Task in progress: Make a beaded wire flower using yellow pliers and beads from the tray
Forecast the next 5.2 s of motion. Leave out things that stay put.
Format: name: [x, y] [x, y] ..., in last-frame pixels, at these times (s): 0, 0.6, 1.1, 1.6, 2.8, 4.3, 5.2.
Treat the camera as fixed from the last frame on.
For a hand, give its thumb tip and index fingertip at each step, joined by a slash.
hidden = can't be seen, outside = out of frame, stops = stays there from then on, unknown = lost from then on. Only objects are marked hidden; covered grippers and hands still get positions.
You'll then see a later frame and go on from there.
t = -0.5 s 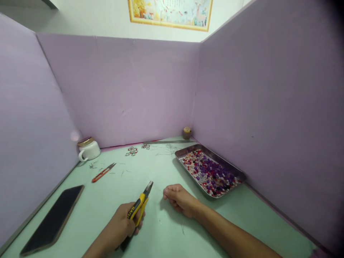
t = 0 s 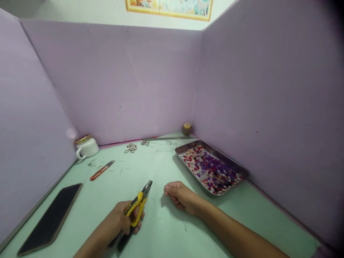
yellow and black pliers: [139, 201] [139, 203] [144, 207] [143, 207] [143, 205] [145, 207] [146, 207]
left hand: [127, 232]/[132, 217] [126, 235]/[132, 220] [129, 240]/[139, 226] [129, 240]/[138, 225] [129, 240]/[134, 224] [135, 242]/[142, 227] [140, 236]/[145, 227]
right hand: [164, 188]/[167, 195] [163, 195]/[164, 203] [163, 194]/[162, 198] [162, 196]/[161, 198] [164, 193]/[164, 196] [165, 190]/[167, 193] [164, 190]/[168, 193]

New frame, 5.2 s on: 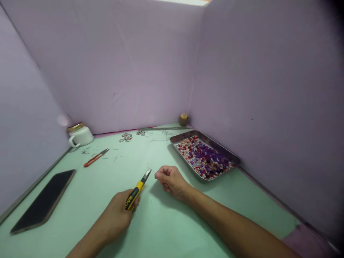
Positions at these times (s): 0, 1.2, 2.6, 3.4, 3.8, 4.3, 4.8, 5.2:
yellow and black pliers: [137, 190] [129, 186] [135, 187] [138, 190] [136, 186] [138, 189] stops

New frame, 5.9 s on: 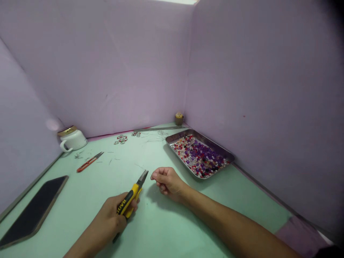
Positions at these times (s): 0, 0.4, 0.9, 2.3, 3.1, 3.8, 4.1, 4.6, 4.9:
yellow and black pliers: [133, 193] [130, 191] [133, 193] [132, 192] [124, 187] [131, 192] [130, 191] [123, 189] [123, 189]
left hand: [121, 225]/[133, 211] [117, 222]/[131, 206] [122, 222]/[133, 209] [122, 224]/[130, 210] [115, 217]/[125, 202] [120, 225]/[135, 207] [122, 222]/[134, 205] [114, 221]/[126, 202] [114, 220]/[127, 201]
right hand: [152, 175]/[153, 178] [154, 175]/[155, 176] [154, 178]/[154, 180] [155, 181]/[155, 179] [157, 179]/[159, 180] [157, 180]/[158, 180] [153, 180]/[155, 181] [151, 183]/[151, 181] [153, 183]/[151, 181]

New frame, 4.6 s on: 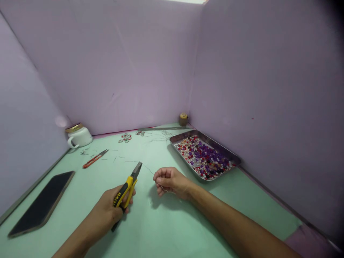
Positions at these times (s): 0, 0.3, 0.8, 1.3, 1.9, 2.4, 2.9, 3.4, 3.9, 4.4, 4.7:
yellow and black pliers: [128, 186] [128, 186] [131, 187] [137, 191] [138, 191] [134, 189] [137, 191] [137, 191] [137, 191] [131, 187] [135, 189]
left hand: [119, 217]/[130, 200] [119, 216]/[132, 199] [121, 217]/[128, 203] [124, 225]/[138, 209] [129, 221]/[141, 206] [122, 219]/[130, 205] [126, 223]/[137, 209] [124, 224]/[135, 209] [128, 219]/[140, 206] [122, 217]/[134, 202] [123, 221]/[130, 207]
right hand: [156, 182]/[155, 180] [157, 182]/[155, 180] [155, 179]/[153, 182] [156, 177]/[155, 181] [156, 176]/[155, 181] [156, 176]/[156, 179] [158, 179]/[156, 179] [160, 178]/[159, 178] [162, 181]/[160, 179] [157, 176]/[154, 181] [158, 175]/[155, 179]

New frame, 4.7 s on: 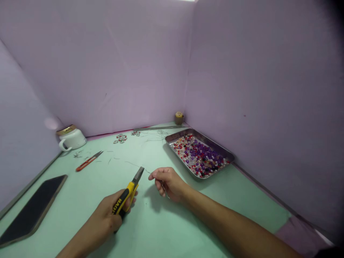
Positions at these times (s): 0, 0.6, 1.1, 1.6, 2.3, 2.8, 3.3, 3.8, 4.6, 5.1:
yellow and black pliers: [129, 191] [131, 192] [131, 192] [132, 192] [135, 194] stops
left hand: [116, 224]/[124, 209] [118, 227]/[130, 212] [121, 223]/[134, 206] [120, 225]/[129, 211] [123, 226]/[139, 206] [123, 229]/[135, 212] [121, 229]/[133, 213] [121, 229]/[133, 214] [124, 224]/[133, 214] [125, 225]/[137, 210]

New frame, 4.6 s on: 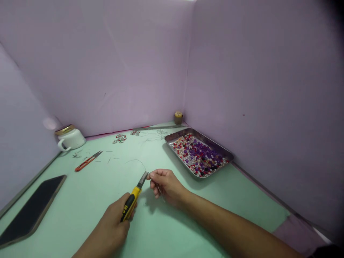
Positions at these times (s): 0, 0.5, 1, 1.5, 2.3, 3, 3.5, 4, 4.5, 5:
yellow and black pliers: [134, 196] [136, 195] [136, 196] [135, 196] [132, 195] [123, 189] [126, 190] [132, 194] [133, 196] [135, 198]
left hand: [125, 224]/[134, 214] [126, 225]/[138, 210] [123, 231]/[134, 210] [125, 230]/[137, 213] [125, 213]/[133, 200] [116, 220]/[130, 199] [115, 222]/[130, 200] [118, 229]/[136, 207] [121, 228]/[137, 210] [123, 230]/[134, 216]
right hand: [150, 175]/[148, 179] [149, 174]/[150, 180] [155, 177]/[153, 182] [156, 179]/[153, 184] [155, 178]/[151, 181] [156, 183]/[152, 187] [151, 179]/[148, 180] [152, 177]/[151, 178] [153, 179]/[150, 180] [150, 182]/[151, 184]

